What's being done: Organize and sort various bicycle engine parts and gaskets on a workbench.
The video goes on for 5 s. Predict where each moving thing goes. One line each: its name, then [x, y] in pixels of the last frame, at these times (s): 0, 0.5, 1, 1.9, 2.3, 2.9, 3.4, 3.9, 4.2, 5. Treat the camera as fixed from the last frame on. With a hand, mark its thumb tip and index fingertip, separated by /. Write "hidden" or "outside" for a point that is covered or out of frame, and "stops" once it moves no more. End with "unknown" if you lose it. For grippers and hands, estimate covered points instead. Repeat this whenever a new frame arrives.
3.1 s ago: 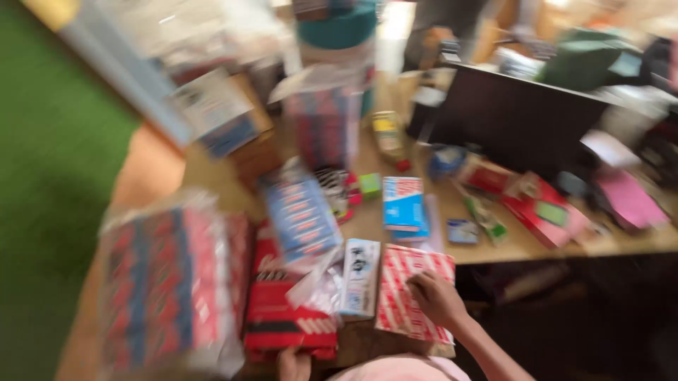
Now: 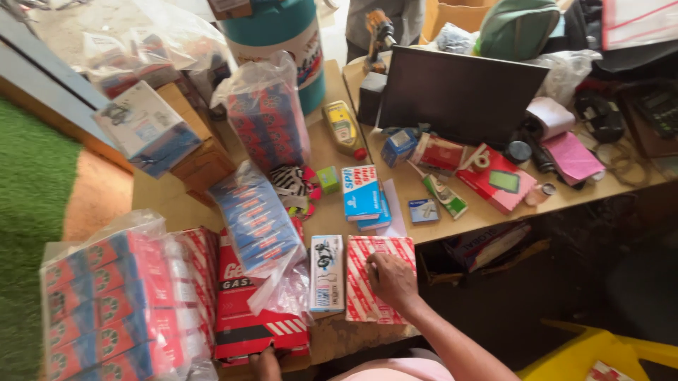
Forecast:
left hand: [269, 347]/[262, 340] [359, 345]/[357, 347] [403, 326]/[391, 326] [395, 310]/[387, 315] stops

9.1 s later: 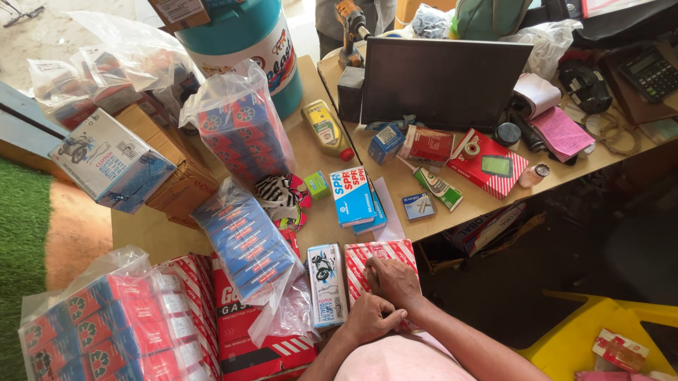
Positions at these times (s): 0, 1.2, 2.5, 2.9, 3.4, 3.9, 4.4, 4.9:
red-bordered General Gaskets packet: hidden hidden [350, 47] [350, 47] [350, 47] [347, 39] [401, 185] [433, 194]
left hand: [403, 314]/[397, 322] [402, 313]/[397, 320] [402, 313]/[397, 321] [400, 307]/[394, 319] [395, 299]/[391, 311] [397, 293]/[393, 306] [303, 253]/[327, 255] [334, 297]/[335, 292]
right hand: [369, 271]/[373, 268] [369, 269]/[373, 267] [366, 270]/[372, 267] [368, 200]/[370, 201] [353, 143]/[349, 154] [381, 156]/[380, 160] [425, 202]/[418, 196] [441, 188]/[432, 182]

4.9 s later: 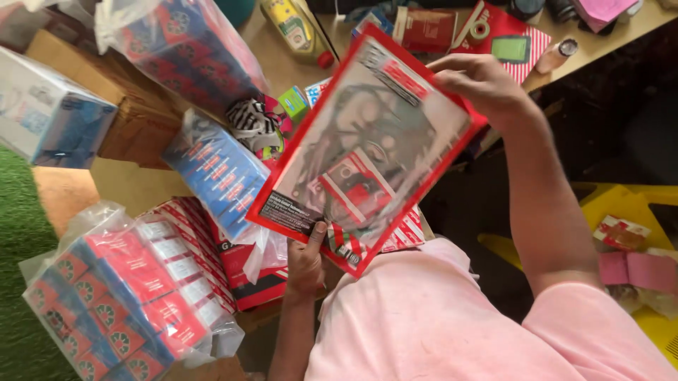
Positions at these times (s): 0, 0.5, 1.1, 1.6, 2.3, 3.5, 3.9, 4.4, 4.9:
red-bordered General Gaskets packet: [366, 150] [298, 138] hidden hidden hidden outside outside outside [261, 359]
left hand: [323, 226]/[324, 220] [316, 209]/[314, 211] [333, 293]/[323, 271] [294, 296]/[304, 289] [298, 275]/[308, 267] outside/[298, 375] outside outside outside
right hand: [435, 85]/[426, 77] [394, 167]/[377, 159] [374, 157]/[362, 153] [382, 167]/[371, 166] [378, 185]/[362, 182] [324, 304]/[323, 304] [322, 308]/[323, 308] [313, 334]/[334, 327] [339, 263]/[325, 236]

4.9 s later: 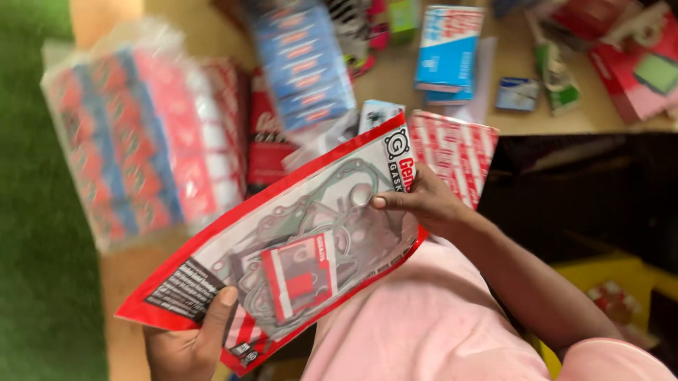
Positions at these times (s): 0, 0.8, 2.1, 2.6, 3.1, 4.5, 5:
red-bordered General Gaskets packet: [297, 249] [383, 56] [398, 37] [395, 37] [397, 35] [368, 172] [274, 158]
left hand: [229, 291]/[215, 271] [430, 79]/outside [462, 42]/outside [468, 9]/outside [468, 9]/outside unknown
right hand: [377, 203]/[368, 173] [438, 81]/[424, 63] [453, 70]/[436, 51] [449, 73]/[437, 53] [452, 74]/[442, 45] [379, 191]/[374, 162] [364, 181]/[369, 145]

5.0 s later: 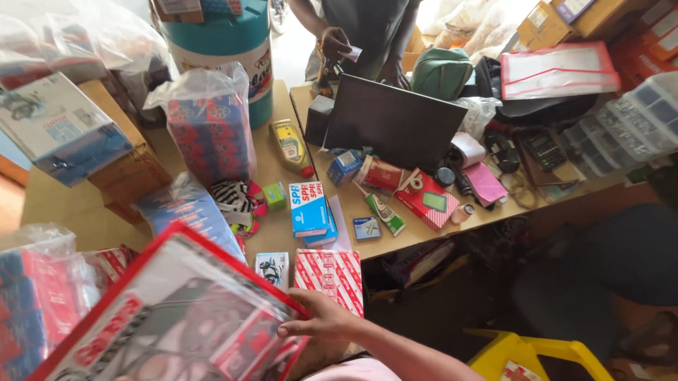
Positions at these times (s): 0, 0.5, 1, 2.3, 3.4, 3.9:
red-bordered General Gaskets packet: [185, 333] [213, 364] outside outside outside hidden
right hand: [280, 327]/[277, 295] outside/[291, 367] outside outside outside [207, 359]/[206, 354]

